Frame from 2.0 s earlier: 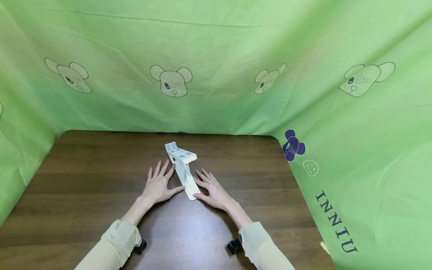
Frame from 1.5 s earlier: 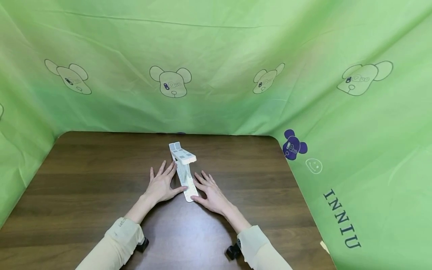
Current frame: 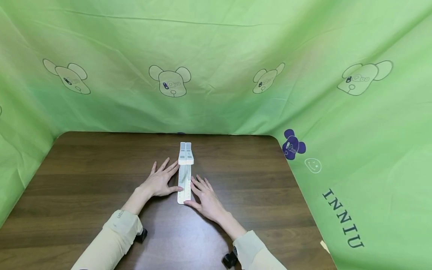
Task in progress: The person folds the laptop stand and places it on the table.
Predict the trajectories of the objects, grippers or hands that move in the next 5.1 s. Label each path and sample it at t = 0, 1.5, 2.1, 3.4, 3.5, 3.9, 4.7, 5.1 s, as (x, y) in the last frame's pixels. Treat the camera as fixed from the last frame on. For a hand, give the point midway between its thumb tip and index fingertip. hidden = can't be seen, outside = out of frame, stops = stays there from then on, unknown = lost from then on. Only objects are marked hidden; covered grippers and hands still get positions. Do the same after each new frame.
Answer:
left hand: (192, 176) (195, 153) (195, 138) (196, 130) (196, 130) (197, 130) (190, 153) (192, 149)
right hand: (199, 192) (202, 153) (203, 141) (203, 131) (203, 131) (203, 131) (204, 155) (201, 159)

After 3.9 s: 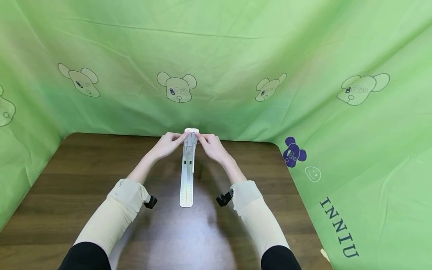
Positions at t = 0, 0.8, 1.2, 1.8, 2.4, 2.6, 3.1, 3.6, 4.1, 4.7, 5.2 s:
left hand: (200, 135) (193, 156) (195, 153) (195, 151) (197, 149) (197, 150) (196, 149) (195, 151) (193, 138) (200, 151) (197, 160)
right hand: (206, 135) (207, 159) (204, 162) (203, 162) (203, 152) (203, 151) (203, 150) (204, 151) (209, 139) (206, 150) (205, 161)

